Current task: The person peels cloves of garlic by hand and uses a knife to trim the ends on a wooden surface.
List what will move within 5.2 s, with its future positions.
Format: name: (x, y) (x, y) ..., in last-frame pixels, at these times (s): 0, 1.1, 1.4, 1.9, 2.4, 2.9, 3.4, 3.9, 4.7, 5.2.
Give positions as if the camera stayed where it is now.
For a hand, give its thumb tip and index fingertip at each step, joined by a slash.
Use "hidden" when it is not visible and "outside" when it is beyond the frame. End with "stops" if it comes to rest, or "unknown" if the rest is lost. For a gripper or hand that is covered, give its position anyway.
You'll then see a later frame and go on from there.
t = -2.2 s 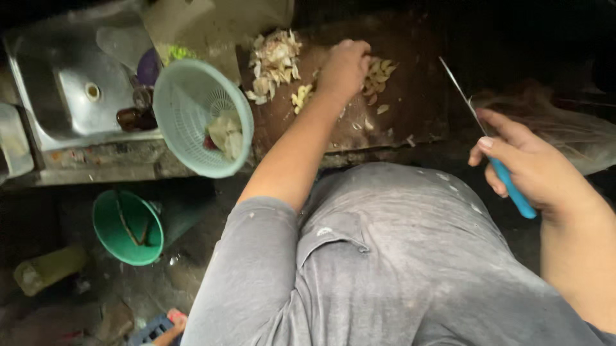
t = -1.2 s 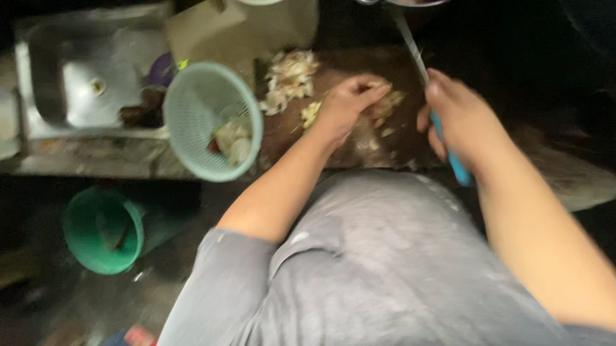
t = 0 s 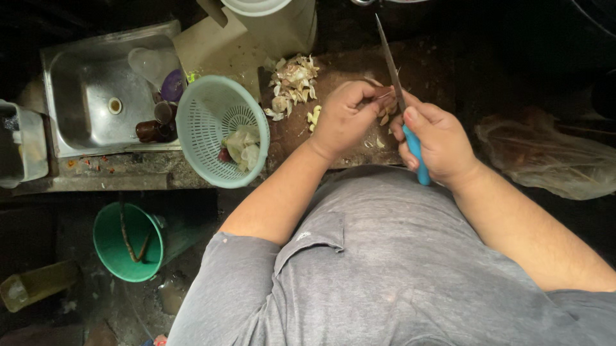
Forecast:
knife with blue handle: (401, 101) (409, 104) (407, 109) (410, 106) (393, 114) (400, 113) (399, 114) (399, 111) (398, 110) (403, 122)
garlic clove: (383, 95) (389, 97) (390, 100) (380, 97) (382, 101) (386, 102) (384, 102) (379, 104) (368, 99) hidden
left hand: (380, 103)/(386, 95) (388, 98)/(386, 87) (388, 107)/(389, 95) (371, 99)/(378, 89) (378, 101)/(382, 87) (376, 103)/(386, 90) (379, 104)/(386, 88) (379, 110)/(382, 84) (367, 99)/(373, 85) (334, 122)/(340, 114)
right hand: (410, 112)/(391, 94) (415, 113)/(400, 96) (415, 114)/(394, 100) (415, 108)/(401, 93) (396, 127)/(388, 100) (410, 122)/(391, 102) (406, 124)/(393, 103) (408, 117)/(391, 97) (402, 116)/(394, 95) (396, 107)/(395, 105)

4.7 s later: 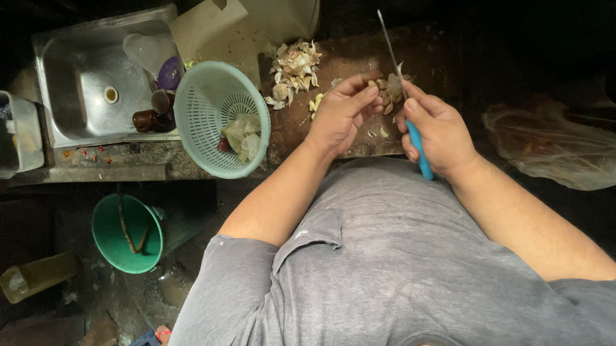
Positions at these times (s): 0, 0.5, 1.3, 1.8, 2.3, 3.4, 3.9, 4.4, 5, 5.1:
knife with blue handle: (404, 96) (408, 110) (419, 112) (436, 101) (443, 106) (389, 100) (394, 102) (408, 101) (406, 98) (409, 94)
left hand: (372, 85)/(379, 71) (337, 111)/(343, 103) (387, 97)/(390, 91) (386, 92)/(387, 88) (403, 84)/(405, 84) (382, 100)/(380, 92) (383, 108)/(386, 99) (388, 114)/(389, 106) (390, 100)/(391, 92) (387, 90)/(394, 86)
right hand: (409, 102)/(399, 82) (402, 93)/(401, 92) (419, 96)/(409, 106) (441, 83)/(425, 99) (448, 85)/(430, 110) (392, 111)/(386, 85) (399, 114)/(387, 93) (423, 104)/(393, 107) (416, 106)/(393, 90) (419, 103)/(398, 87)

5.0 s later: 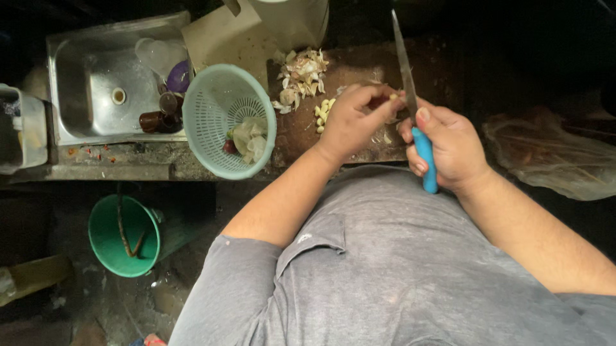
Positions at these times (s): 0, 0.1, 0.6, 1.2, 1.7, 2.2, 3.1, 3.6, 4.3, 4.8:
knife with blue handle: (412, 102) (414, 98) (404, 104) (393, 107) (399, 109) (402, 107) (404, 107) (406, 105) (411, 104) (414, 104)
garlic clove: (396, 96) (393, 94) (390, 91) (388, 93) (388, 98) (389, 94) (393, 92) (395, 91) (394, 95) (356, 88)
left hand: (396, 104)/(396, 97) (393, 95)/(400, 91) (379, 92)/(391, 84) (382, 94)/(393, 92) (380, 97)/(389, 92) (383, 96)/(391, 88) (387, 91)/(391, 85) (388, 95)/(390, 88) (384, 97)/(395, 87) (358, 102)/(360, 86)
right hand: (422, 109)/(399, 95) (425, 106)/(403, 92) (407, 119)/(410, 85) (399, 126)/(393, 91) (409, 118)/(394, 97) (411, 116)/(397, 95) (411, 118)/(397, 91) (417, 116)/(402, 93) (421, 110)/(401, 91) (422, 105)/(407, 91)

